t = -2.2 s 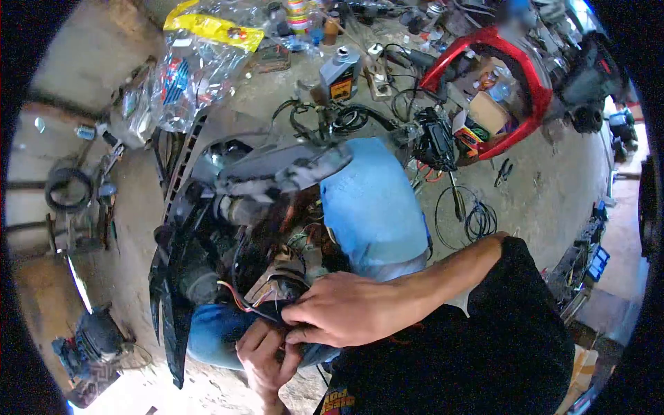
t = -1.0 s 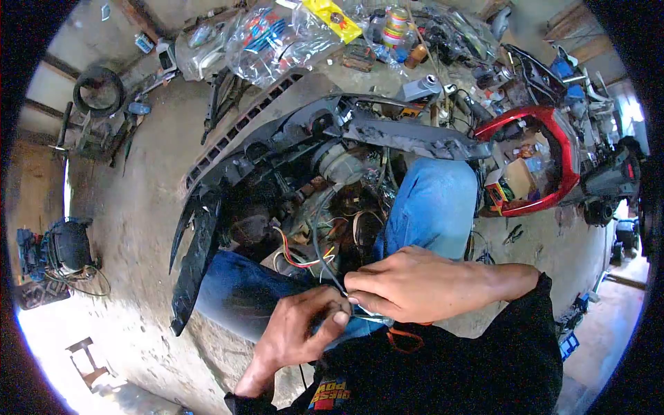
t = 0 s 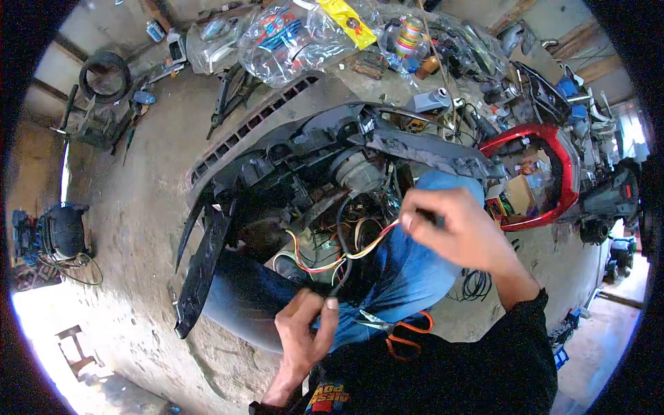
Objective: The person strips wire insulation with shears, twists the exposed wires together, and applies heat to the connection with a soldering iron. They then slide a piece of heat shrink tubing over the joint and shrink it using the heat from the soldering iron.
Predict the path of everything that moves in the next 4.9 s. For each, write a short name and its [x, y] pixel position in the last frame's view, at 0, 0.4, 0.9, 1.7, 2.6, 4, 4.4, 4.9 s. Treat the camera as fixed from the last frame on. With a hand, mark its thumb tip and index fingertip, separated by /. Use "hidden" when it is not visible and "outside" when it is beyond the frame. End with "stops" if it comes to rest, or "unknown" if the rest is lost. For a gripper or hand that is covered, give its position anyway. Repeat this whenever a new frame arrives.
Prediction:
red, yellow and white wire bundle: [332, 264] [299, 276] stops
looped red, yellow and white wire bundle: [344, 249] [346, 245] [347, 239] [362, 235] [362, 216] [354, 225] [358, 225] [353, 227]
left hand: [330, 299]/[320, 316] [367, 318]/[365, 302] [375, 300]/[363, 298] [351, 239]/[371, 240] [332, 226]/[342, 231] [346, 222]/[343, 209] [348, 221]/[349, 217] [340, 220]/[338, 210]
right hand: [407, 229]/[408, 226] [366, 316]/[327, 293] [390, 272]/[388, 258] [379, 262]/[379, 252] [382, 219]/[394, 226] [350, 244]/[366, 225] [368, 227]/[369, 230] [369, 241]/[367, 232]

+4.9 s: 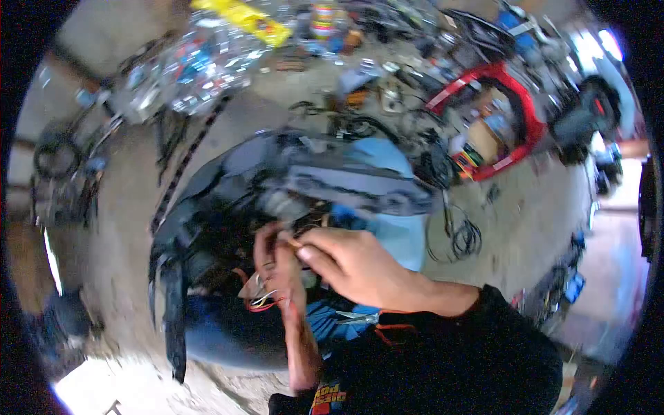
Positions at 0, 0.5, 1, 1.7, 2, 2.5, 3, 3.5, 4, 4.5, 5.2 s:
orange-handled shears: [380, 324] [380, 324] [380, 324] [380, 324] [384, 319] [370, 301] [335, 274] [334, 271] [335, 270] [332, 272] [391, 288]
looped red, yellow and white wire bundle: [293, 242] [298, 246] [291, 248] [290, 250] [305, 242] [305, 241] [300, 241] [306, 239] [308, 237] [309, 237] [305, 244]
black scooter headlight assembly: [249, 197] [261, 203] [260, 209] [256, 210] [252, 203] [239, 209] [231, 212] stops
left hand: [282, 236]/[279, 226] [266, 238]/[265, 228] [271, 238]/[266, 227] [275, 242]/[269, 239] [280, 238]/[273, 233] [281, 238]/[279, 235] [283, 242]/[281, 236] [287, 241]/[288, 234] [285, 238]/[287, 232] [287, 238]/[290, 235] [282, 266]/[283, 251]
right hand: [305, 255]/[304, 245] [465, 200]/[462, 196] [490, 207]/[494, 203] [422, 259]/[424, 252] [406, 320]/[399, 305] [364, 327]/[377, 299] [326, 291]/[348, 276] [323, 285]/[343, 269] [325, 288]/[348, 271] [318, 288]/[344, 266] [397, 313]/[405, 291]

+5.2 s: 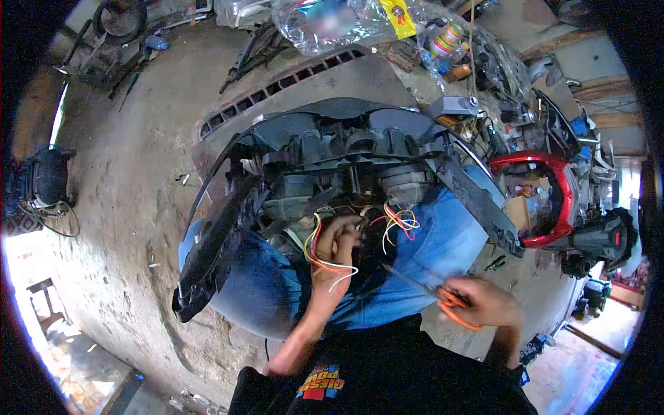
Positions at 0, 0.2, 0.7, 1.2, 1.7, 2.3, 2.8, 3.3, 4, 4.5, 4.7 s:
orange-handled shears: [440, 296] [473, 301] hidden hidden hidden hidden hidden hidden hidden hidden hidden
red, yellow and white wire bundle: [322, 259] [326, 255] [341, 251] [348, 262] [350, 263] [355, 265] [353, 263] [350, 268] [355, 261] [352, 265] [353, 267]
left hand: [350, 233]/[356, 219] [324, 266]/[323, 239] [315, 254]/[339, 245] [349, 268]/[361, 257] [361, 278]/[370, 269] [368, 275]/[356, 278] [366, 272]/[360, 268] [361, 282]/[359, 278] [371, 279]/[365, 284] [373, 291]/[373, 288] [370, 286]/[361, 289]
right hand: [438, 320]/[448, 303] [481, 314]/[469, 305] [415, 315]/[416, 311] [356, 288]/[363, 271] [377, 275]/[383, 294] [374, 305]/[383, 269] [363, 292]/[357, 289] [398, 266]/[389, 254] [376, 295]/[377, 291] [391, 293]/[384, 306] [404, 292]/[401, 265]

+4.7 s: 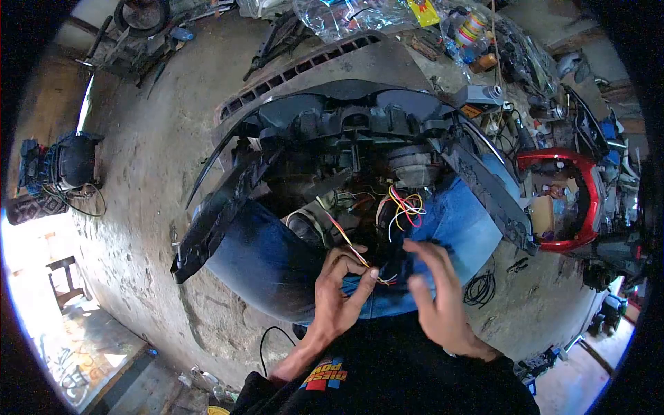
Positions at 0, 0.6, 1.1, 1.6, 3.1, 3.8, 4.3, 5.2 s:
left hand: [374, 271]/[364, 273] [385, 282]/[396, 277] [392, 266]/[383, 273] [392, 272]/[387, 276] [396, 274]/[393, 280] [405, 283]/[410, 275] [402, 280]/[398, 283] [406, 278]/[396, 280]
right hand: [406, 280]/[406, 252] [396, 282]/[394, 294] [404, 283]/[410, 255] [397, 289]/[394, 295] [400, 291]/[406, 279] [417, 280]/[409, 297] [411, 286]/[415, 277] [407, 292]/[415, 273]

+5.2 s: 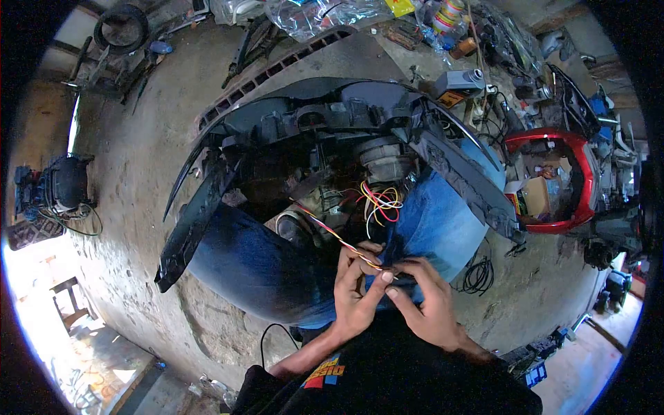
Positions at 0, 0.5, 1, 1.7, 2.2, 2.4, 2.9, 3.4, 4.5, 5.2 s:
left hand: [391, 274]/[381, 275] [394, 277]/[397, 268] [396, 270]/[390, 267] [396, 283]/[397, 270] [398, 268]/[390, 274] [399, 271]/[391, 277] [397, 282]/[395, 269] [394, 264]/[382, 270] [395, 268]/[387, 272] [397, 270]/[395, 270]
right hand: [392, 288]/[398, 267] [403, 273]/[394, 283] [400, 277]/[404, 267] [408, 274]/[404, 289] [407, 277]/[412, 270] [403, 278]/[401, 281] [407, 275]/[400, 290] [403, 280]/[410, 269] [404, 282]/[411, 266] [410, 271]/[405, 279]

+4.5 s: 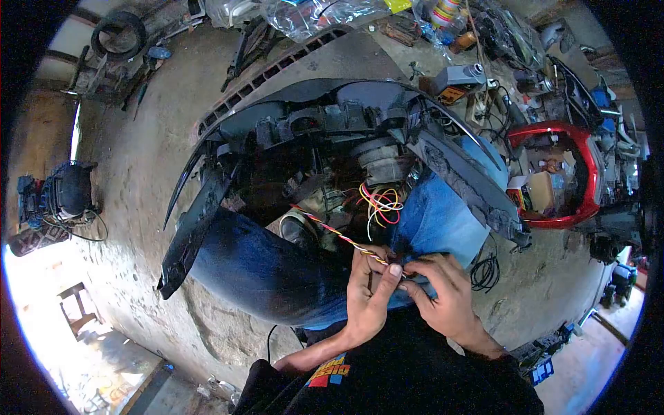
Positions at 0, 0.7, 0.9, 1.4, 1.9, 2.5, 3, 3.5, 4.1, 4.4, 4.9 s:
red, yellow and white wire bundle: [342, 237] [345, 238] [347, 238] [348, 237] [348, 236] [344, 242] [343, 241] [349, 245] [351, 246] stops
left hand: [397, 270]/[389, 274] [399, 273]/[397, 272] [400, 275]/[405, 262] [401, 266]/[392, 267] [403, 270]/[396, 270] [412, 273]/[399, 264] [408, 274]/[402, 275] [407, 280]/[407, 271] [405, 277]/[402, 265] [411, 281]/[400, 269] [412, 281]/[399, 273]
right hand: [406, 283]/[413, 267] [412, 273]/[407, 281] [419, 266]/[412, 282] [406, 281]/[412, 264] [414, 269]/[412, 283] [416, 262]/[410, 278] [410, 281]/[417, 267] [417, 273]/[409, 284] [417, 269]/[413, 286] [420, 280]/[419, 270] [414, 283]/[420, 269]

